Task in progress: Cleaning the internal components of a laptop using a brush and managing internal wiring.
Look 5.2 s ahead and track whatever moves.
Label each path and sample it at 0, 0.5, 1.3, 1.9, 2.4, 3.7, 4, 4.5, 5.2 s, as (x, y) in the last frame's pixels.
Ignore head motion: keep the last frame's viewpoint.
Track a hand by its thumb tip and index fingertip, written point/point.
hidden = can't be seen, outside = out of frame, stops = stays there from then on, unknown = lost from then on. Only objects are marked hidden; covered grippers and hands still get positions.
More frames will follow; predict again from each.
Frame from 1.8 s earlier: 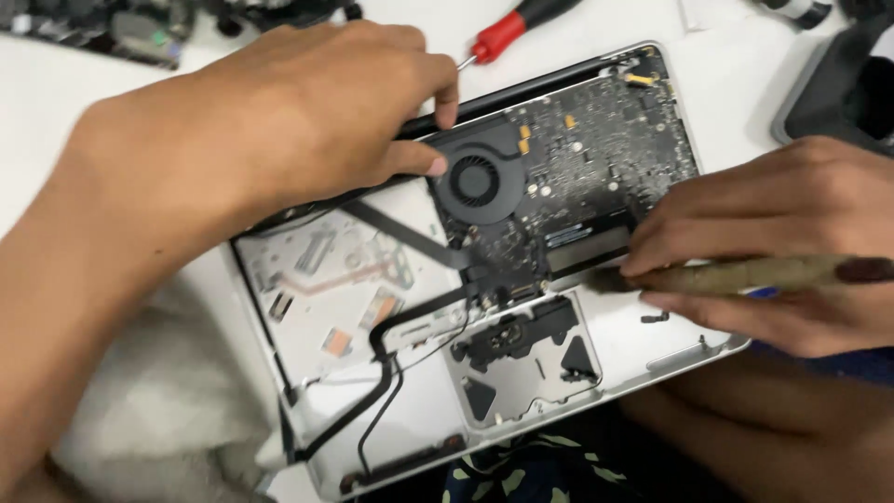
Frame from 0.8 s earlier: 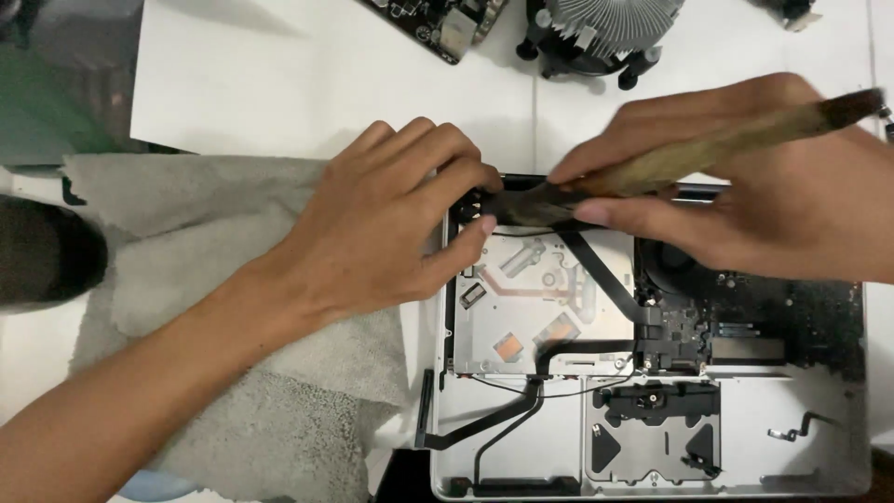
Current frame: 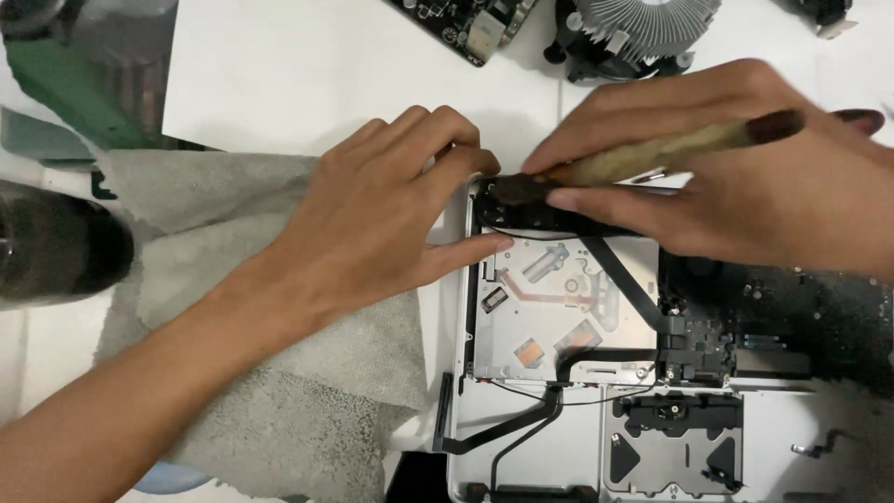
wooden-handled paintbrush: (650, 156) (614, 141) (606, 333) (691, 359) (770, 167) (692, 221) stops
left hand: (506, 245)/(485, 173) (509, 253)/(475, 177) (484, 335)/(480, 192) (474, 341)/(492, 182) (473, 349)/(502, 184) (538, 341)/(539, 363) stops
right hand: (568, 201)/(541, 166) (524, 225)/(521, 204) (532, 324)/(521, 298) (581, 349)/(563, 332) (745, 217)/(776, 210) (665, 438)/(673, 400) (640, 418)/(642, 399) (628, 423)/(636, 396) (720, 443)/(713, 421)

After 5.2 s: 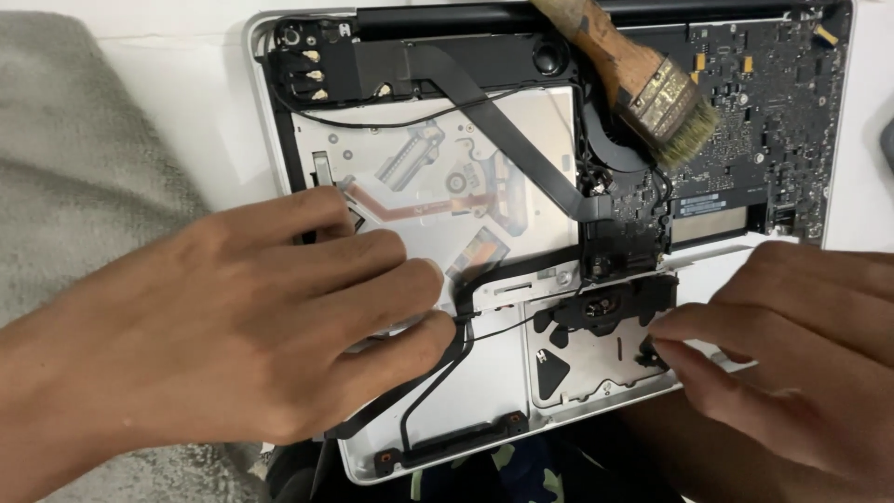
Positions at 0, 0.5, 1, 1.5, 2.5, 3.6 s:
right hand: (651, 350)/(642, 325) (645, 335)/(634, 295) (586, 386)/(550, 349) (587, 399)/(550, 360) (562, 383)/(563, 352) (533, 364)/(506, 329)

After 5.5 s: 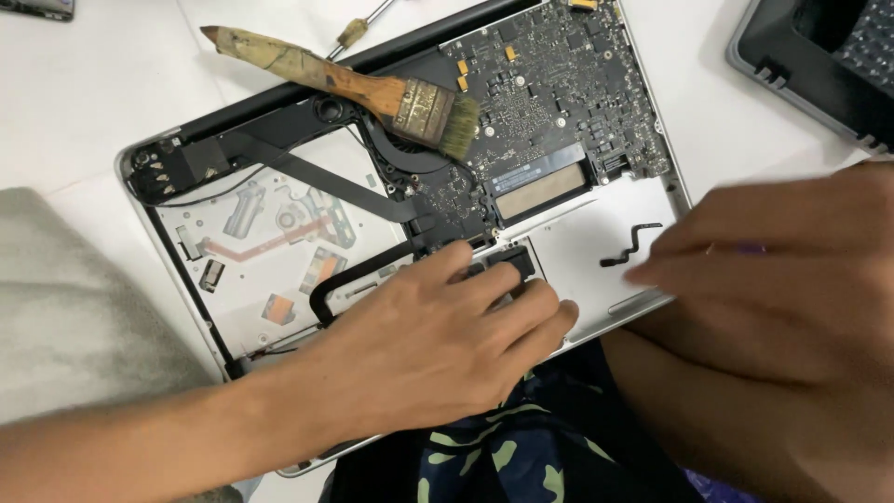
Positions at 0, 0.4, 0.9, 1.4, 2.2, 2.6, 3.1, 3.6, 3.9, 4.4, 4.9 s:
wooden-handled paintbrush: (349, 87) (349, 87) (349, 87) (349, 87) (349, 87) (349, 87) (349, 87) (359, 83) outside outside outside
small black metal bracket: hidden (559, 328) (576, 326) (725, 66) (675, 105) (680, 102) hidden hidden hidden (676, 109) (676, 109)
left hand: (525, 325)/(558, 304) (531, 308)/(517, 324) (573, 340)/(562, 324) (535, 298)/(540, 311) (533, 316)/(537, 286) (533, 307)/(530, 288) (544, 327)/(542, 249) (539, 353)/(534, 240) (538, 351)/(542, 244) (536, 347)/(547, 243) (535, 348)/(550, 245)
right hand: (808, 299)/(768, 286) (590, 356)/(561, 335) (570, 343)/(548, 319) (745, 60)/(742, 35) (706, 106)/(669, 86) (776, 59)/(693, 94) (716, 100)/(662, 144) (405, 130)/(407, 83) (452, 35)/outside outside (650, 91)/(648, 60)

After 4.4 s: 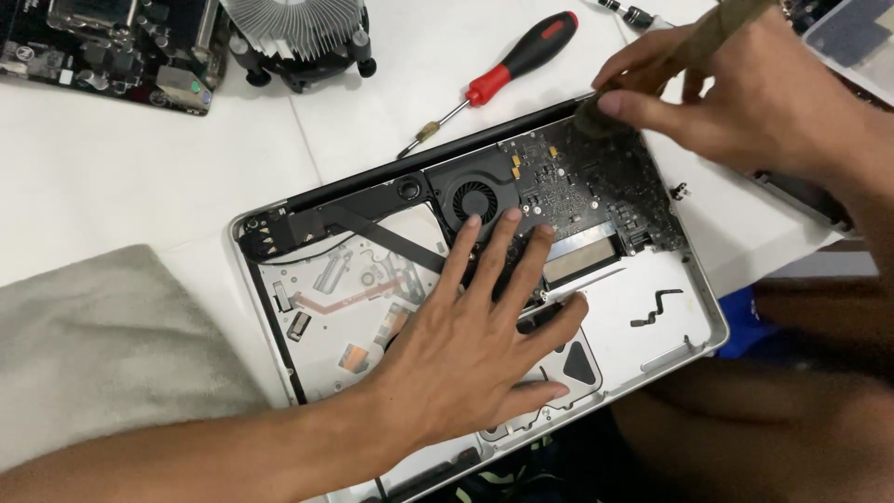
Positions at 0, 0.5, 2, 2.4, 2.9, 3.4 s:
wooden-handled paintbrush: (684, 59) (765, 106) (546, 76) (267, 160) (256, 312) (232, 345)
left hand: (572, 393)/(577, 299) (570, 394)/(580, 301) (553, 364)/(556, 324) (551, 366)/(553, 319) (555, 356)/(554, 343) (556, 353)/(559, 340)
right hand: (610, 109)/(605, 84) (655, 177)/(651, 153) (463, 149)/(447, 98) (246, 238)/(241, 207) (233, 350)/(232, 334) (212, 362)/(213, 349)

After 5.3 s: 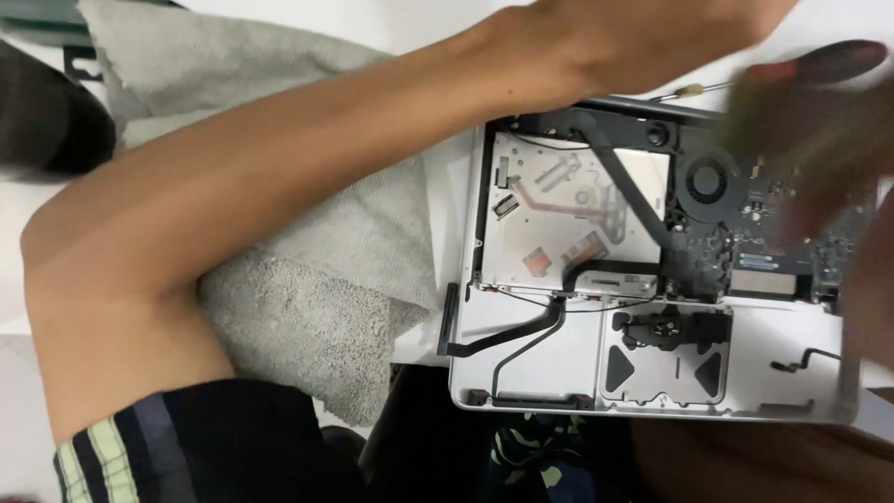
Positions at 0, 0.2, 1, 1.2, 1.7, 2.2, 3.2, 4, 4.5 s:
wooden-handled paintbrush: (761, 126) (663, 285) (647, 176) stops
black ribbon cable with long connector: (506, 335) (506, 335) (506, 335) (506, 335) (554, 346) (549, 345) (513, 347) (512, 342) (507, 347)
right hand: (884, 160)/(779, 138) (559, 274)/(557, 204) (652, 229)/(668, 162) (560, 321)/(537, 310) (527, 416)/(500, 374) (503, 423)/(474, 364) (520, 398)/(495, 356) (538, 395)/(488, 349) (514, 441)/(462, 349)

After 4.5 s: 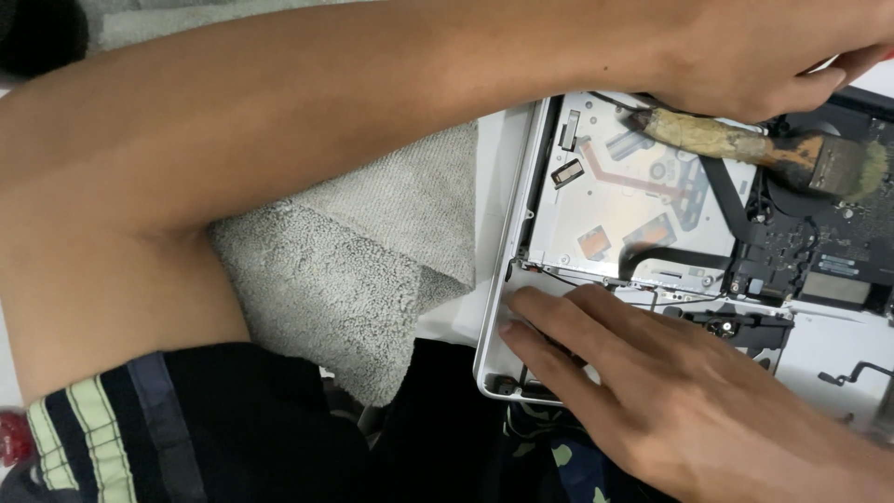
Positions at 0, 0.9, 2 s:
black ribbon cable with long connector: (528, 324) (523, 323) (509, 330)
left hand: (849, 73)/(809, 83) (860, 75)/(817, 79) (865, 87)/(821, 75)
right hand: (548, 441)/(499, 333) (555, 391)/(519, 337) (507, 369)/(505, 329)

